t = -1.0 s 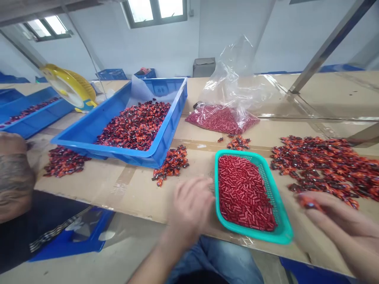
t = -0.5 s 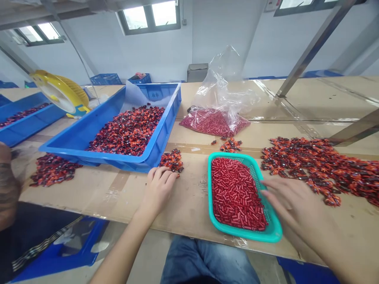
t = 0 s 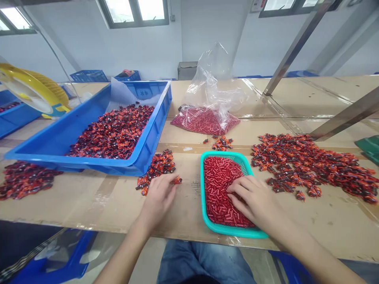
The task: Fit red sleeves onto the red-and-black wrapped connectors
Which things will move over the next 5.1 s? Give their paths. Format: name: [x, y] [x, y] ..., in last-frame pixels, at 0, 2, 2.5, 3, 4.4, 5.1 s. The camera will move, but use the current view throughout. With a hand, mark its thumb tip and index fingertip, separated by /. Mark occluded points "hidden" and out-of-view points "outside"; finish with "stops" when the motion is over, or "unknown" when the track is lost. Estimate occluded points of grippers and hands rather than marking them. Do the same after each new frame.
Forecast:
red-and-black connector: [176, 181] [232, 268] [240, 230] [274, 185] hidden hidden
red-and-black connector: hidden hidden hidden [144, 191] [219, 252] [234, 283]
left hand: [174, 184]/[180, 177] [218, 260]/[230, 255] [217, 230]/[212, 238] [149, 192]/[146, 191] [216, 250]/[199, 268] [221, 278]/[229, 282]
right hand: [232, 191]/[230, 194] outside/[228, 256] [243, 229]/[234, 224] [265, 192]/[262, 184] [231, 271]/[232, 274] outside/[221, 263]

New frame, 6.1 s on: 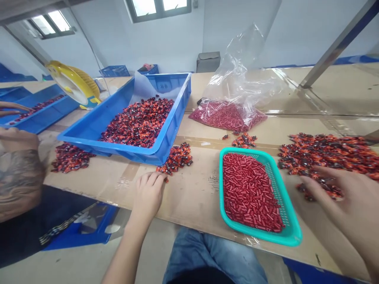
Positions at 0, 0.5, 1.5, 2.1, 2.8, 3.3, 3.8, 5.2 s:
red-and-black connector: hidden [176, 181] [221, 227] [243, 256] [275, 250] hidden hidden hidden
red-and-black connector: hidden hidden hidden hidden hidden hidden [202, 209] [238, 247]
left hand: [161, 181]/[168, 177] [176, 183]/[179, 181] [231, 240]/[209, 229] [242, 243]/[226, 264] [248, 250]/[259, 250] [174, 170]/[179, 171] [200, 199]/[202, 199] [232, 243]/[240, 247]

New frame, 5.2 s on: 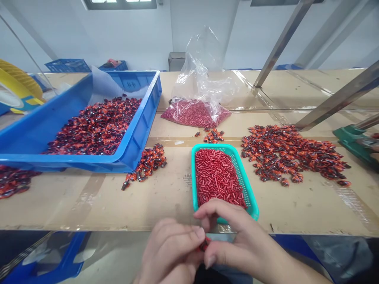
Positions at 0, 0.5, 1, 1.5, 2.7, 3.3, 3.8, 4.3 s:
red-and-black connector: hidden hidden hidden [181, 186] [200, 225] [213, 247] [227, 260] hidden
left hand: [198, 242]/[205, 244] [214, 266]/[218, 252] [161, 168]/[172, 166] [182, 186]/[186, 182] [200, 230]/[201, 222] [203, 240]/[206, 259] [219, 264]/[225, 253] [143, 181]/[147, 181]
right hand: [196, 264]/[197, 229] outside/[197, 254] [262, 165]/[269, 159] [216, 183]/[211, 187] [213, 225]/[207, 223] [212, 281]/[203, 233] outside/[203, 266] unknown

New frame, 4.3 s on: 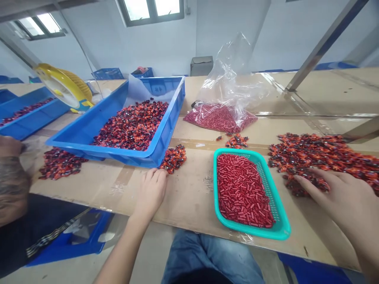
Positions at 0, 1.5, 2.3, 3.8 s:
red-and-black connector: hidden [227, 226] [243, 250] hidden
left hand: [166, 177]/[170, 177] [228, 229]/[207, 238] [237, 239]/[219, 268] [181, 159]/[179, 158]

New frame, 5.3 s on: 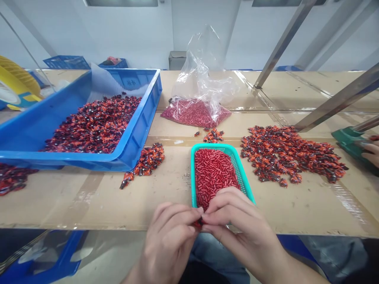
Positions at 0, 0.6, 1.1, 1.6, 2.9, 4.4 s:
red-and-black connector: [198, 224] [215, 274] [219, 220] hidden hidden hidden
left hand: [194, 221]/[197, 237] [209, 265]/[216, 247] [195, 213]/[194, 204] [149, 172]/[151, 175] [206, 236]/[181, 227] [154, 183]/[151, 177]
right hand: [203, 224]/[207, 226] outside/[206, 248] [224, 227]/[216, 213] unknown

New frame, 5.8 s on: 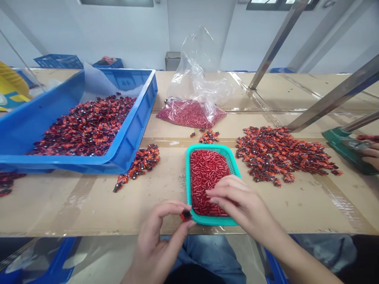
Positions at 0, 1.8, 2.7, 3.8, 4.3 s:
red-and-black connector: hidden [112, 189] [181, 229] [211, 277] hidden
left hand: [186, 219]/[182, 213] [120, 189]/[118, 187] [178, 230]/[176, 238] unknown

